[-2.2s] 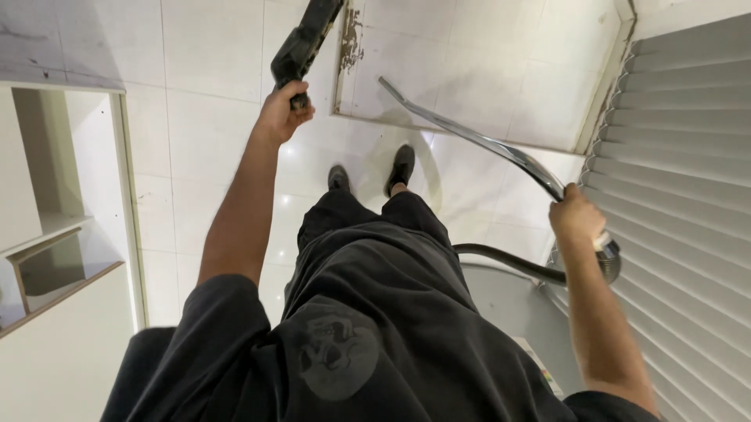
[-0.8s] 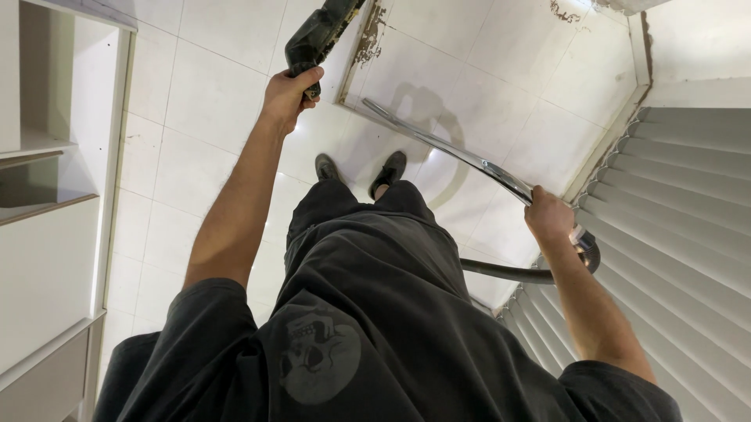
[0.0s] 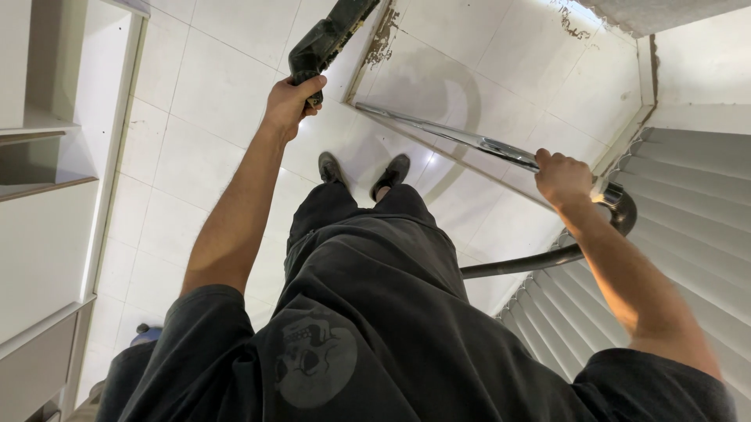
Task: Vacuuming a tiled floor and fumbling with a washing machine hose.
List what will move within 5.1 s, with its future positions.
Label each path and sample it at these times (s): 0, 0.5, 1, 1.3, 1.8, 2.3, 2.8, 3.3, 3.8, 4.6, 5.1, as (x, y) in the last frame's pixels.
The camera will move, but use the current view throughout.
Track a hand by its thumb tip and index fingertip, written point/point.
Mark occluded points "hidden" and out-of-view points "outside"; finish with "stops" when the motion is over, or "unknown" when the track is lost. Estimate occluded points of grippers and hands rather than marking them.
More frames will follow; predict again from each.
black vacuum floor nozzle: (327, 36) (327, 35) (336, 26) (346, 18) (353, 13) (354, 9) outside outside outside outside outside
curved chrome vacuum wand: (464, 137) (456, 142) (471, 142) (462, 145) (474, 118) (521, 69) (514, 72) (475, 87) (342, 143) (210, 130) (181, 104)
black ribbed vacuum hose: (516, 265) (501, 253) (513, 274) (508, 267) (501, 268) (495, 242) (479, 237) (407, 241) (284, 222) (167, 207) (136, 219)
left hand: (324, 79)/(314, 86) (324, 78)/(316, 86) (331, 69)/(320, 78) (338, 65)/(326, 73) (341, 62)/(329, 71) (341, 64)/(328, 73) (342, 50)/(328, 58) outside outside outside outside
right hand: (553, 171)/(545, 166) (531, 179)/(526, 178) (547, 187)/(548, 181) (531, 190)/(542, 183) (544, 184)/(554, 179) (554, 151)/(561, 144) (544, 151)/(550, 146) (480, 176)/(490, 175) (324, 238)/(337, 245) (153, 234)/(166, 237) (98, 203)/(110, 206)

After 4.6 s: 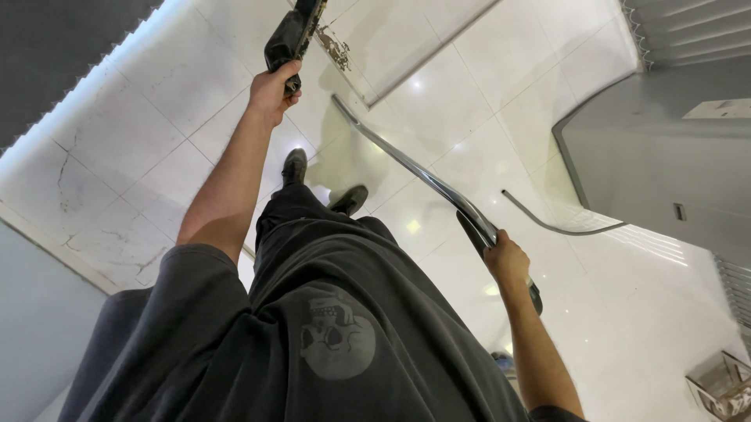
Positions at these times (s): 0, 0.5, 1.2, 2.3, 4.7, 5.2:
black vacuum floor nozzle: (296, 32) outside outside outside outside outside
curved chrome vacuum wand: (420, 172) (393, 181) (438, 175) (466, 236) (432, 163) (408, 182)
black ribbed vacuum hose: (472, 234) (487, 249) (432, 227) (466, 232) hidden hidden
left hand: (300, 64)/(295, 74) (248, 35)/(247, 48) (279, 14)/(269, 27) (385, 9)/(367, 14) outside outside
right hand: (494, 252)/(498, 247) (459, 270)/(461, 267) (457, 268)/(467, 266) (448, 331)/(457, 333) unknown

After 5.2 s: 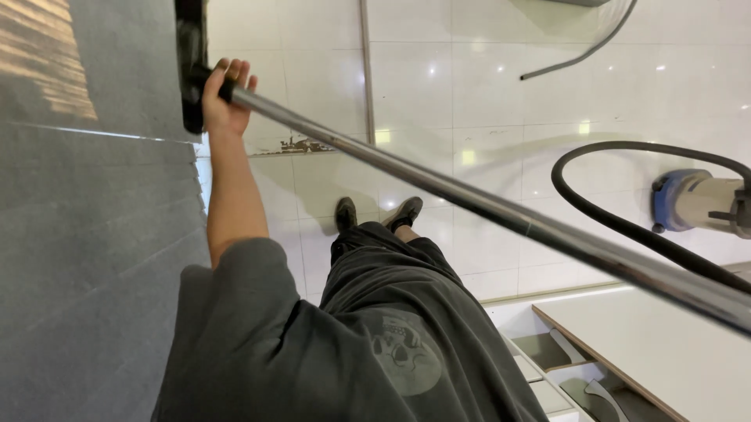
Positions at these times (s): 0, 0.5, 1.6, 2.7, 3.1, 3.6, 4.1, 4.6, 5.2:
black vacuum floor nozzle: (194, 68) hidden outside outside outside outside outside (696, 101) outside
curved chrome vacuum wand: (505, 213) (504, 216) (534, 77) outside (630, 42) (730, 59) (734, 58) (749, 142) outside
black ribbed vacuum hose: hidden hidden (703, 86) (734, 10) outside outside outside outside outside
left hand: (222, 72)/(228, 72) (306, 80)/(279, 94) (554, 139)/(561, 134) (567, 1)/outside (620, 92)/(628, 87) (729, 108)/(738, 104) (730, 100)/(737, 96) outside outside

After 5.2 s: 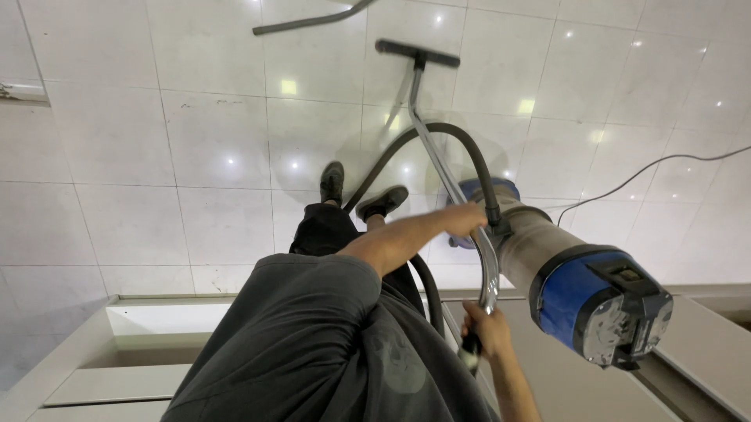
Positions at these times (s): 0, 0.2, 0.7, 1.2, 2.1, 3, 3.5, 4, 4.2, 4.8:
black vacuum floor nozzle: (419, 54) (409, 31) (338, 194) (105, 178) (271, 259) (180, 305) (138, 327) (240, 322) (182, 322) (120, 339)
curved chrome vacuum wand: (446, 176) (433, 154) (413, 273) (217, 217) (373, 295) (96, 283) (227, 309) (330, 314) (273, 308) (205, 324)
black ribbed vacuum hose: (399, 141) (399, 148) (382, 213) (369, 182) (331, 264) (346, 199) (352, 234) (334, 272) (333, 254) (351, 242)
left hand: (470, 230)/(476, 233) (448, 196)/(455, 198) (454, 308)/(458, 302) (277, 225)/(267, 209) (439, 324)/(433, 322) (152, 270)/(135, 258) (282, 281)/(275, 275) (377, 301)/(378, 302) (317, 284)/(316, 282) (247, 297)/(247, 289)
right hand: (464, 303)/(473, 318) (445, 271)/(453, 283) (487, 388)/(499, 394) (294, 283)/(307, 281) (488, 378)/(498, 356) (156, 320)/(171, 315) (304, 335)/(316, 326) (416, 358)/(432, 353) (342, 352)/(357, 343) (274, 357)/(290, 347)

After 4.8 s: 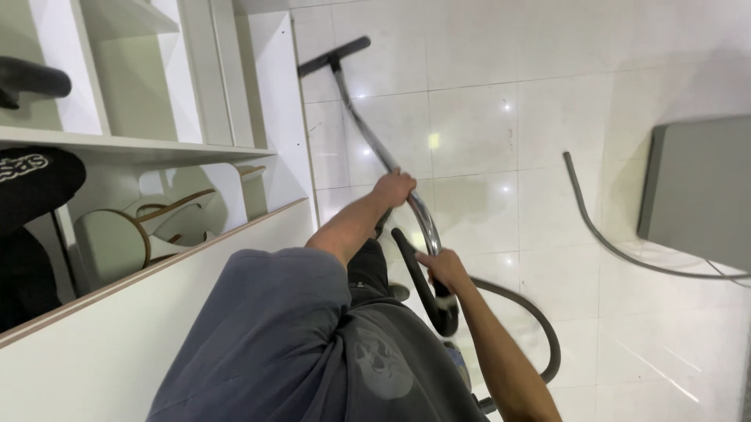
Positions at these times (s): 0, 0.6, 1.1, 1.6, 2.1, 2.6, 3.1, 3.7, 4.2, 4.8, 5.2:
black vacuum floor nozzle: (333, 56) (494, 282) outside outside outside outside outside (559, 396) stops
curved chrome vacuum wand: (385, 158) (491, 360) outside outside outside outside outside outside stops
black ribbed vacuum hose: (522, 302) (598, 403) outside (603, 421) outside outside (601, 394) (530, 269) stops
left hand: (407, 194)/(412, 191) (478, 381)/(486, 376) outside outside outside outside outside (578, 292)/(567, 275) (597, 254)/(582, 238) (675, 188)/(655, 177) outside
right hand: (418, 258)/(428, 272) outside outside outside outside outside outside outside outside (633, 327)/(621, 331) outside/(748, 278)

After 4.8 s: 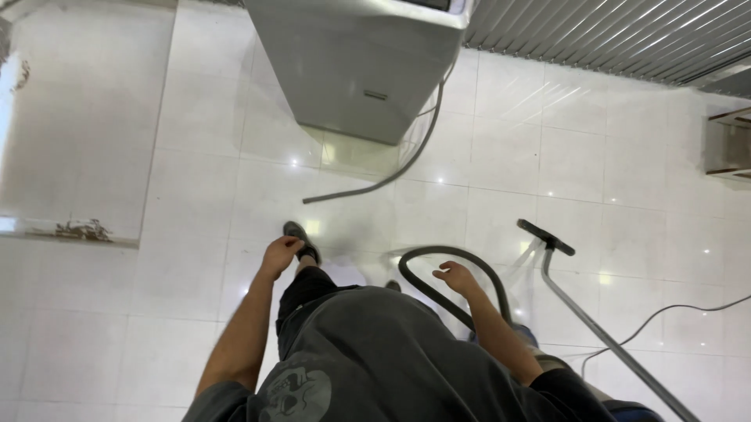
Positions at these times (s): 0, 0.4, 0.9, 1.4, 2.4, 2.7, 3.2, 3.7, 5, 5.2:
silver top-load washing machine: (358, 64) (358, 64) outside outside (344, 4) (348, 11) outside outside (307, 189) (307, 189)
grey drain hose: (405, 168) (405, 168) (405, 168) (405, 168) (405, 168) (405, 168) (405, 168) (405, 168) (295, 229) (290, 222)
left hand: (304, 239)/(298, 238) (218, 162)/(216, 165) (242, 13)/(236, 10) outside outside outside outside outside (263, 238)/(266, 241) (257, 234)/(258, 231)
right hand: (435, 271)/(444, 267) (395, 169)/(404, 174) (469, 5)/(471, 29) (465, 39)/(465, 58) (376, 69)/(381, 89) (385, 75)/(390, 93) (418, 86)/(422, 104) (343, 115)/(355, 129) (194, 217)/(198, 215) (194, 216)/(197, 213)

